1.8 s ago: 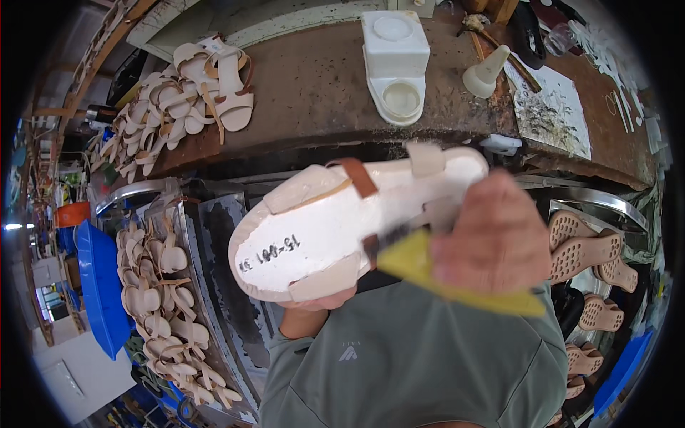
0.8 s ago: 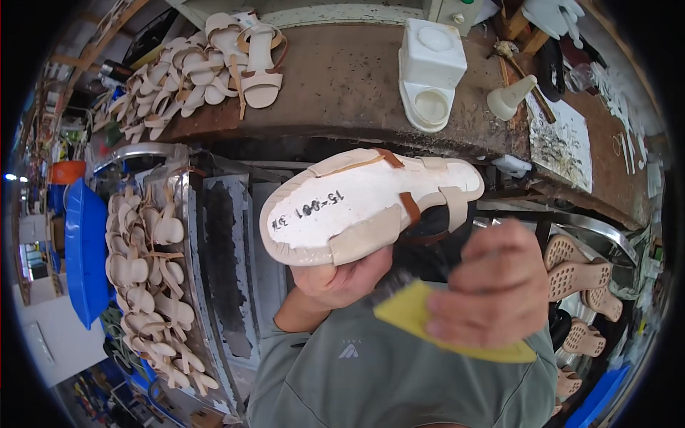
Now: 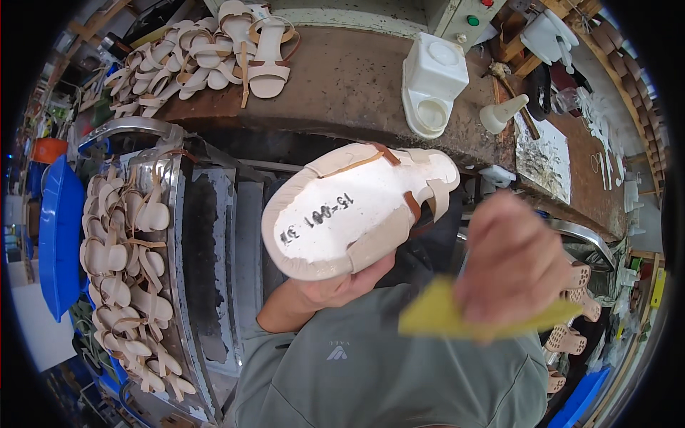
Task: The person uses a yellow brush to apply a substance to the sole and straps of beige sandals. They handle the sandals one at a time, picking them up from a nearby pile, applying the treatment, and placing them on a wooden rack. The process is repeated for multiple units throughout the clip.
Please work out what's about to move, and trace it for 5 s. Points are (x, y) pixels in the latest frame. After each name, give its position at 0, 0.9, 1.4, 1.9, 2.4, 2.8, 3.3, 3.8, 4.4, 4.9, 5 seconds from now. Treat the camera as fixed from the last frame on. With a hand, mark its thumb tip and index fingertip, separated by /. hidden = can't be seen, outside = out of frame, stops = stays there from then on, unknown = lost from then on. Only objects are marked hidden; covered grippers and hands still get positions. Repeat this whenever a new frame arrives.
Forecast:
yellow brush: (482, 312) (475, 190) (450, 190) (425, 179) (443, 156) (452, 126) (463, 129) (468, 146) (481, 200) (489, 233) (485, 245)
beige sandal with plain white underside: (362, 205) (353, 171) (360, 111) (351, 109) (353, 113) (358, 124) (378, 118) (401, 128) (408, 150) (411, 161) (408, 163)
left hand: (391, 239)/(386, 209) (330, 210)/(313, 166) (269, 153)/(282, 102) (365, 154)/(380, 131) (363, 147)/(374, 139) (356, 147)/(371, 156) (379, 146)/(392, 162) (411, 187)/(411, 202) (414, 234)/(418, 238) (409, 247)/(414, 248) (405, 252)/(411, 250)
right hand: (474, 340)/(475, 311) (461, 190)/(442, 187) (436, 178)/(425, 183) (412, 169)/(407, 175) (439, 140)/(426, 151) (445, 125)/(444, 121) (461, 125)/(457, 126) (461, 153)/(466, 137) (471, 209)/(480, 191) (479, 242)/(486, 225) (474, 254)/(481, 235)

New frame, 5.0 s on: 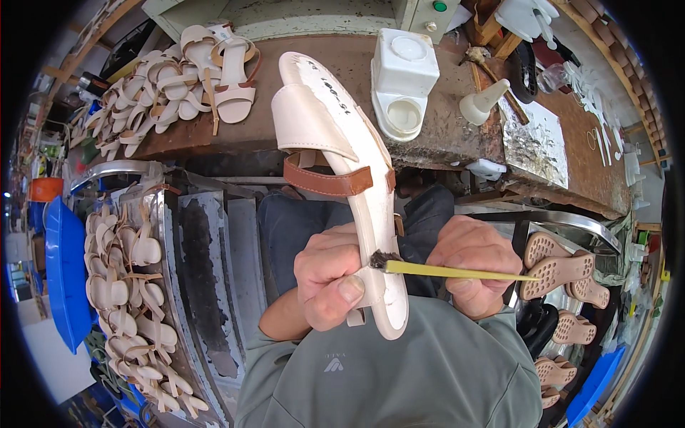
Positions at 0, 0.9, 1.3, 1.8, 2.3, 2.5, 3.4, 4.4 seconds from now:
yellow brush: (453, 272) (453, 292) (469, 279) (471, 240) (443, 199) (449, 174) (467, 241) outside
beige sandal with plain white underside: (359, 190) (351, 203) (361, 210) (359, 208) (347, 207) (332, 201) (334, 216) hidden
left hand: (356, 290)/(371, 281) (368, 311)/(363, 293) (369, 313)/(357, 310) (375, 312)/(359, 315) (323, 303)/(342, 304) (283, 299)/(304, 300) (364, 322)/(360, 313) outside
right hand: (441, 282)/(447, 262) (446, 302)/(451, 288) (455, 288)/(462, 270) (456, 249)/(467, 227) (430, 220)/(431, 204) (434, 172)/(423, 161) (463, 242)/(459, 215) outside

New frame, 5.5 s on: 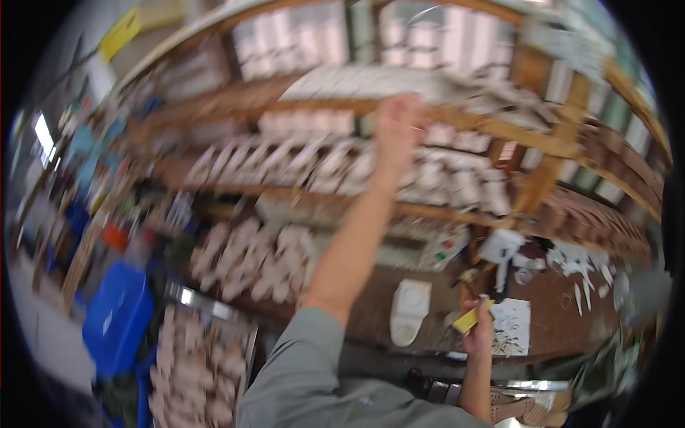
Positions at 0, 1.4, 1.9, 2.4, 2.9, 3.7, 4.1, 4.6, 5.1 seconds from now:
yellow brush: (471, 318) (330, 384) (378, 360) (391, 387) (388, 399) (397, 393) (419, 341) (418, 339) (399, 365)
beige sandal with blue-printed underside: hidden (331, 408) (370, 400) (364, 396) (364, 395) (364, 392) (354, 366) (362, 357) (370, 366)
left hand: (416, 100)/(420, 101) (323, 388)/(331, 391) (363, 390)/(380, 391) (352, 383)/(372, 383) (351, 384)/(376, 380) (351, 382)/(368, 373) (340, 350)/(353, 346) (350, 342)/(363, 337) (358, 351)/(377, 349)
right hand: (485, 302)/(473, 304) (329, 387)/(321, 376) (373, 363)/(374, 348) (392, 388)/(387, 381) (382, 402)/(385, 394) (395, 394)/(393, 387) (416, 340)/(416, 337) (414, 339)/(413, 338) (394, 369)/(396, 363)

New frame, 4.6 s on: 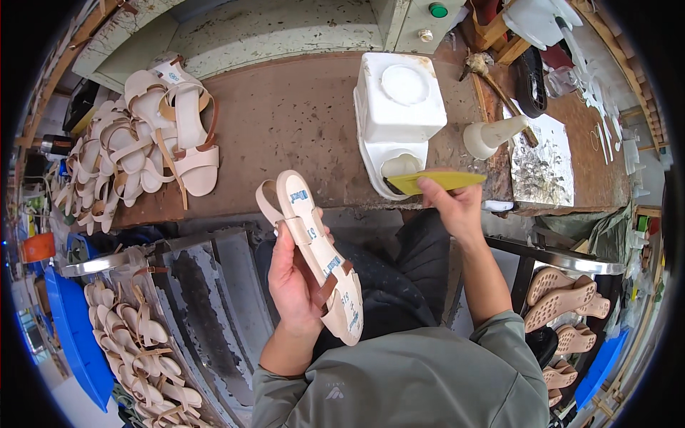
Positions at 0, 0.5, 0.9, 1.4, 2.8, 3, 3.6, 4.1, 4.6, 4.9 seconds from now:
yellow brush: (433, 181) (432, 285) (436, 354) (447, 392) (470, 383) (454, 389) (454, 415) (453, 403) (465, 363) (409, 327)
beige sandal with blue-printed underside: (319, 259) (345, 302) (359, 343) (366, 385) (382, 405) (368, 396) (361, 404) (366, 394) (298, 381) (266, 340)
left hand: (278, 229)/(308, 205) (294, 268)/(351, 243) (298, 323)/(354, 280) (309, 375)/(360, 330) (331, 398)/(388, 365) (312, 389)/(368, 348) (316, 409)/(364, 361) (312, 394)/(365, 345) (232, 385)/(245, 335) (185, 373)/(166, 309)
right hand: (424, 181)/(420, 179) (419, 299)/(419, 280) (426, 361)/(431, 349) (437, 396)/(443, 387) (456, 384)/(461, 379) (446, 392)/(443, 387) (438, 416)/(448, 410) (447, 411)/(439, 397) (464, 369)/(453, 356) (391, 331)/(377, 322)

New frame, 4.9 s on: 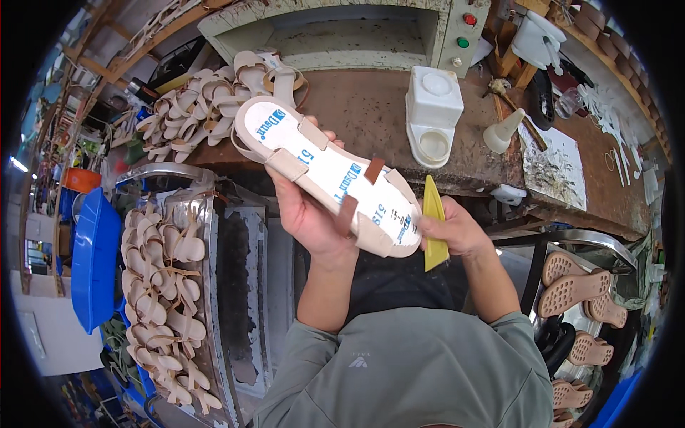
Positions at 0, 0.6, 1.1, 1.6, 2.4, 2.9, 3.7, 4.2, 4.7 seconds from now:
yellow brush: (433, 225) (504, 199) (464, 303) (485, 305) (477, 221) (458, 302) (477, 334) (479, 254) (480, 254)
beige sandal with blue-printed underside: (332, 180) (332, 235) (328, 248) (325, 234) (353, 214) (333, 225) (354, 220) (373, 222) (373, 226)
left hand: (267, 172)/(285, 123) (382, 277)/(388, 264) (389, 275)/(398, 258) (386, 268)/(393, 244) (383, 269)/(385, 227) (381, 265)/(383, 245) (371, 255)/(378, 228) (397, 291)/(397, 279) (399, 299)/(392, 290)
right hand: (419, 220)/(408, 224) (514, 186)/(488, 186) (449, 314)/(451, 292) (490, 288)/(480, 287) (480, 223)/(469, 211) (443, 304)/(444, 295) (470, 354)/(474, 333) (469, 267)/(466, 250) (468, 277)/(464, 249)

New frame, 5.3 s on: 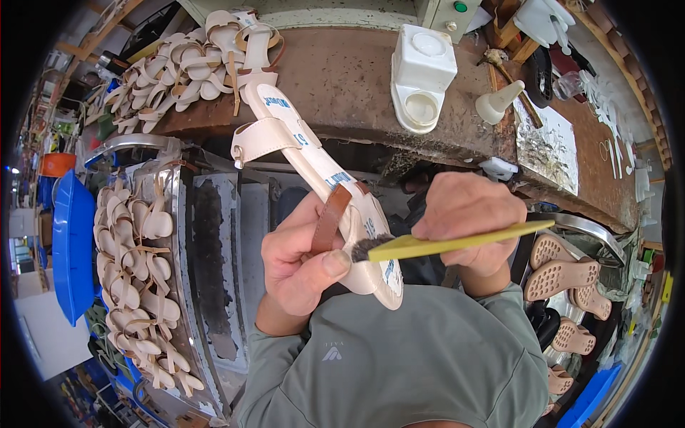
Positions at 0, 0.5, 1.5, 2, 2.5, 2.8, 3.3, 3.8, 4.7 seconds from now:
yellow brush: (455, 241) (421, 180) (436, 172) (443, 119) (450, 118) (429, 126) (454, 213) (502, 189) (511, 222)
beige sandal with blue-printed underside: (329, 190) (335, 193) (328, 171) (354, 167) (366, 157) (369, 161) (375, 173) (385, 191) (374, 205)
left hand: (343, 262)/(353, 245) (306, 257)/(335, 235) (307, 221)/(298, 198) (351, 188)/(352, 172) (373, 180)/(380, 163) (384, 189)/(400, 169) (391, 214)/(407, 181) (390, 233)/(385, 197) (371, 235)/(368, 203)
right hand: (434, 263)/(436, 235) (407, 193)/(400, 172) (431, 141)/(421, 167) (436, 119)/(435, 115) (444, 116)/(441, 118) (420, 126)/(414, 127) (447, 225)/(449, 207) (496, 215)/(497, 191) (496, 253)/(495, 217)

